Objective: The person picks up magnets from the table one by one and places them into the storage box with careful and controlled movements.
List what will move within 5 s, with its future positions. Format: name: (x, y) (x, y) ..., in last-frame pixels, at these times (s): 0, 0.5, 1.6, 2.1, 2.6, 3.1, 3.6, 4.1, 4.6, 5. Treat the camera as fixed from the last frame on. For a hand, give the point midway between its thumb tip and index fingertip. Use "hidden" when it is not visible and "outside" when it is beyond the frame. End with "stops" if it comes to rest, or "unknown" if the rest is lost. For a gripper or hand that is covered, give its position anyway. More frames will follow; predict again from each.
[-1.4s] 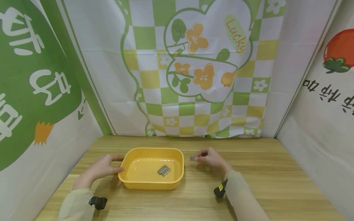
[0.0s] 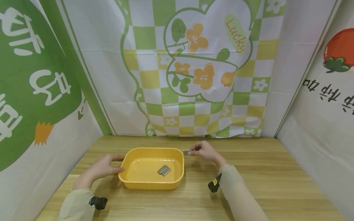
small gray rectangular magnet: (186, 153) (182, 152) (175, 151) (171, 150) (169, 153) (166, 153) (162, 154) (159, 156) (157, 160) (158, 163)
right hand: (184, 152) (180, 151) (173, 149) (169, 149) (167, 152) (164, 151) (161, 152) (157, 154) (155, 157) (155, 158)

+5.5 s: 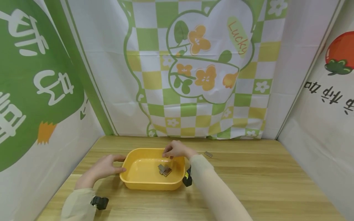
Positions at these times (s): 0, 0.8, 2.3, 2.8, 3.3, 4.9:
right hand: (159, 155) (165, 151) (184, 146) (191, 147) (196, 148) (204, 150)

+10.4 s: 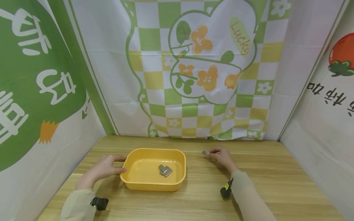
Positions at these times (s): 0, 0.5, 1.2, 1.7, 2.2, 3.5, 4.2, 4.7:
small gray rectangular magnet: (205, 153) (202, 152) (199, 151) (197, 151) (192, 150) (180, 147) (176, 149) (173, 150)
right hand: (202, 152) (200, 151) (196, 151) (194, 151) (190, 149) (178, 147) (174, 149) (172, 150)

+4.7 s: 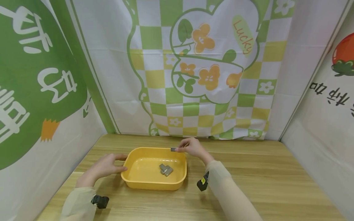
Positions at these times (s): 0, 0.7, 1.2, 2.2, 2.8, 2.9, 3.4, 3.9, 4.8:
small gray rectangular magnet: (174, 149) (171, 150) (169, 153) (163, 157) (160, 160) (160, 160) (161, 165) hidden hidden
right hand: (172, 149) (169, 150) (167, 151) (161, 154) (158, 156) (158, 156) (159, 159) (161, 154) unknown

